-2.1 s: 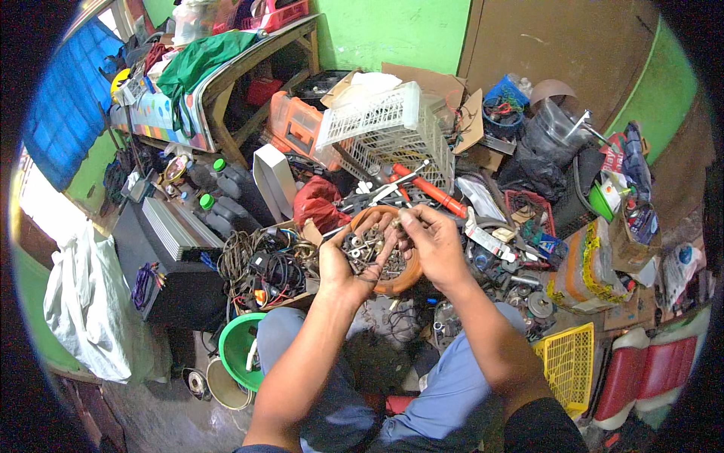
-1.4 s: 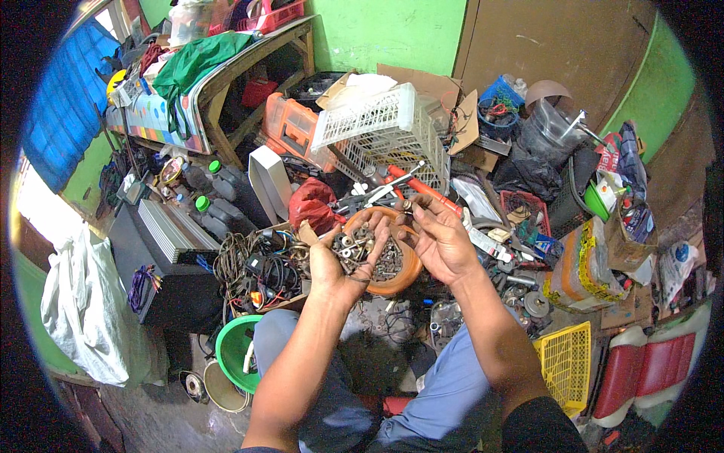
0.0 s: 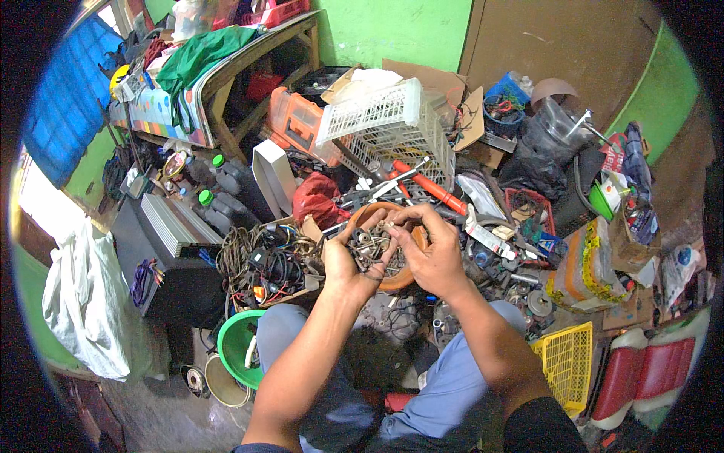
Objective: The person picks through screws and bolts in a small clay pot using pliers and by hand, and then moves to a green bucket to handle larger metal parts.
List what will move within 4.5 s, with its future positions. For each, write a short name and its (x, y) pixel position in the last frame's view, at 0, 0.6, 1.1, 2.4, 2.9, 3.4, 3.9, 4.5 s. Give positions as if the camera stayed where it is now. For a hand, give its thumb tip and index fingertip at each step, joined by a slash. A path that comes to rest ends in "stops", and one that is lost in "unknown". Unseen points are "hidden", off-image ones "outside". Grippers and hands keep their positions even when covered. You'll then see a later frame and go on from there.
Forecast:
handful of screws and bolts: (368, 245) (441, 250) (531, 375) (443, 259) (393, 252) (391, 258) (387, 256) (384, 255)
small metal fastener: (388, 223) (506, 236) (562, 381) hidden hidden hidden hidden hidden
left hand: (351, 220)/(379, 211) (433, 221)/(458, 214) (540, 352)/(552, 367) (435, 231)/(466, 223) (385, 236)/(408, 216) (388, 236)/(412, 220) (386, 236)/(409, 220) (380, 237)/(406, 219)
right hand: (395, 230)/(398, 222) (504, 244)/(517, 235) (560, 383)/(565, 382) (541, 217)/(537, 212) (425, 240)/(421, 225) (417, 245)/(418, 234) (428, 228)/(426, 220) (441, 220)/(431, 206)

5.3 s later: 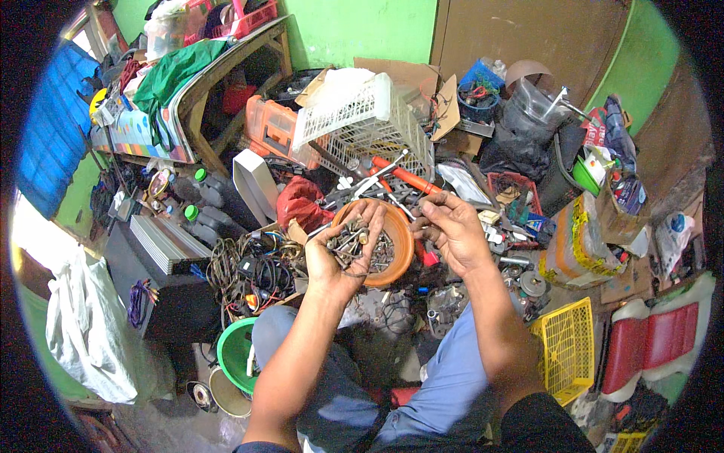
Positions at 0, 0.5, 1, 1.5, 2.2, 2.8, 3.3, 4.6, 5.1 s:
handful of screws and bolts: (348, 242) (340, 250) (340, 250) (346, 255) (346, 254) (346, 251) (348, 252) (335, 251) (362, 259)
round metal fitting: hidden hidden hidden hidden hidden hidden hidden (386, 208) (427, 227)
left hand: (341, 225)/(361, 201) (321, 221)/(349, 205) (320, 227)/(351, 207) (331, 233)/(356, 212) (332, 236)/(353, 214) (332, 234)/(352, 209) (330, 237)/(350, 211) (323, 233)/(340, 208) (353, 239)/(374, 221)
right hand: (425, 205)/(421, 202) (390, 204)/(396, 200) (364, 257)/(358, 245) (361, 268)/(352, 246) (360, 265)/(361, 246) (353, 261)/(357, 243) (353, 260)/(357, 245) (393, 212)/(388, 198) (435, 220)/(432, 218)

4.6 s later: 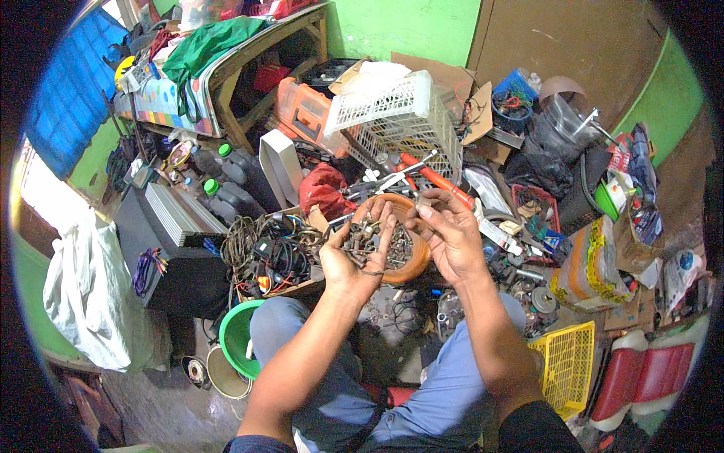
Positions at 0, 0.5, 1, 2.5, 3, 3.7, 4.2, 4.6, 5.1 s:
handful of screws and bolts: (360, 242) (385, 254) (429, 283) (412, 268) (397, 264) (362, 239) (356, 242) (360, 245) (373, 255)
round metal fitting: (420, 205) (458, 229) (486, 286) hidden hidden hidden hidden hidden hidden
left hand: (349, 222)/(370, 199) (379, 232)/(402, 216) (430, 261)/(450, 265) (411, 243)/(439, 229) (394, 238)/(418, 228) (354, 218)/(375, 198) (349, 219)/(366, 201) (354, 224)/(368, 209) (365, 228)/(391, 214)
right hand: (427, 209)/(422, 194) (467, 223)/(464, 221) (485, 292)/(491, 285) (437, 277)/(435, 260) (416, 263)/(415, 252) (432, 231)/(440, 218) (421, 212)/(424, 206) (405, 211)/(406, 201) (396, 257)/(384, 241)

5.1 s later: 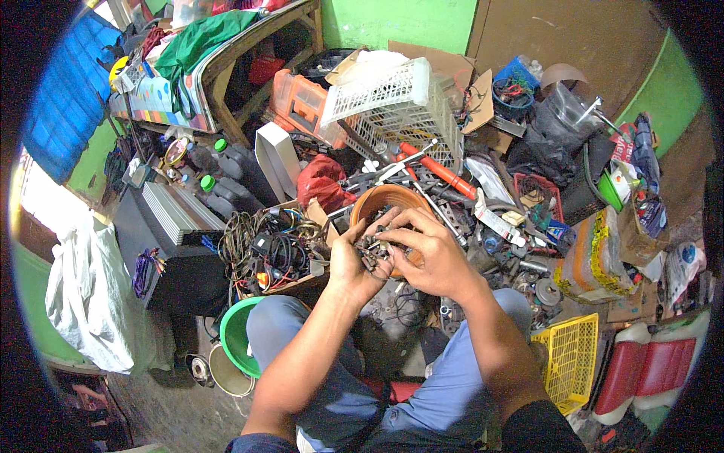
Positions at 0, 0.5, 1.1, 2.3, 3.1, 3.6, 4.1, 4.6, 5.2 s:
short bolt: hidden hidden hidden (399, 220) (429, 202) (429, 206) hidden hidden hidden
grey metal washer: hidden hidden hidden hidden hidden hidden (379, 226) (387, 230) (416, 224)
right hand: (396, 251)/(383, 236) (392, 268)/(383, 255) (387, 269)/(382, 256) (407, 229)/(409, 210) (441, 201)/(428, 194) (429, 210)/(432, 201) (414, 226)/(406, 212) (412, 239)/(404, 221) (422, 220)/(413, 212)

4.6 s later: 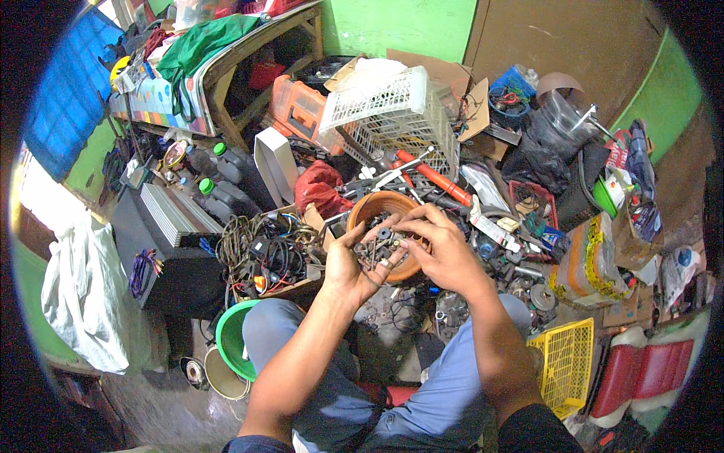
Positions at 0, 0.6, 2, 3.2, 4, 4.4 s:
handful of screws and bolts: (377, 248) (375, 246) (375, 247) (369, 250) (456, 254) (457, 262)
grey metal washer: (385, 234) (413, 229) (413, 223) (411, 217) (544, 255) (527, 280)
left hand: (360, 223)/(392, 214) (362, 224)/(392, 215) (364, 226)/(391, 216) (362, 224)/(390, 215) (461, 233)/(482, 226) (458, 245)/(475, 239)
right hand: (409, 243)/(402, 226) (419, 224)/(410, 217) (418, 217)/(411, 222) (422, 219)/(411, 209) (547, 256)/(543, 247) (526, 281)/(527, 275)

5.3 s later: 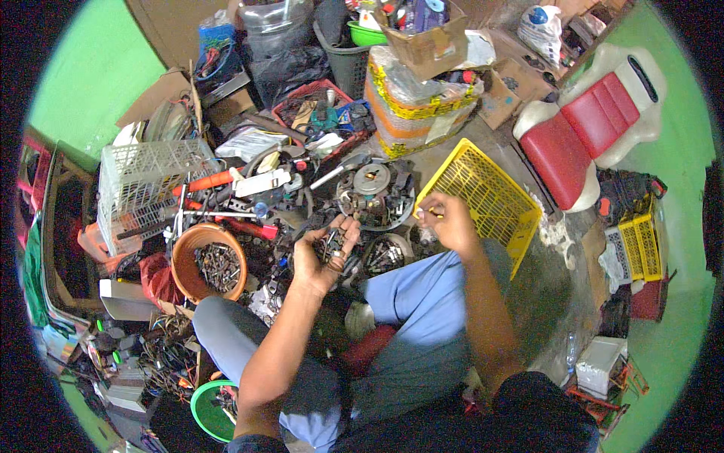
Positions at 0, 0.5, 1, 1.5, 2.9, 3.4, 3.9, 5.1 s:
handful of screws and bolts: (330, 246) (352, 249) (304, 260) (207, 283) (184, 290) (190, 287) (186, 285) (175, 290)
thin metal screw: hidden hidden hidden hidden hidden hidden (168, 273) (156, 249)
left hand: (322, 231)/(341, 216) (349, 234)/(363, 221) (289, 242)/(314, 218) (189, 266)/(196, 252) (168, 274)/(173, 263) (175, 273)/(178, 263) (170, 275)/(176, 259) (159, 281)/(166, 253)
right hand: (419, 215)/(420, 210) (424, 224)/(425, 220) (369, 210)/(367, 204) (203, 267)/(181, 263) (182, 290)/(165, 292) (182, 284)/(171, 279) (169, 269)/(169, 264) (154, 240)/(157, 239)

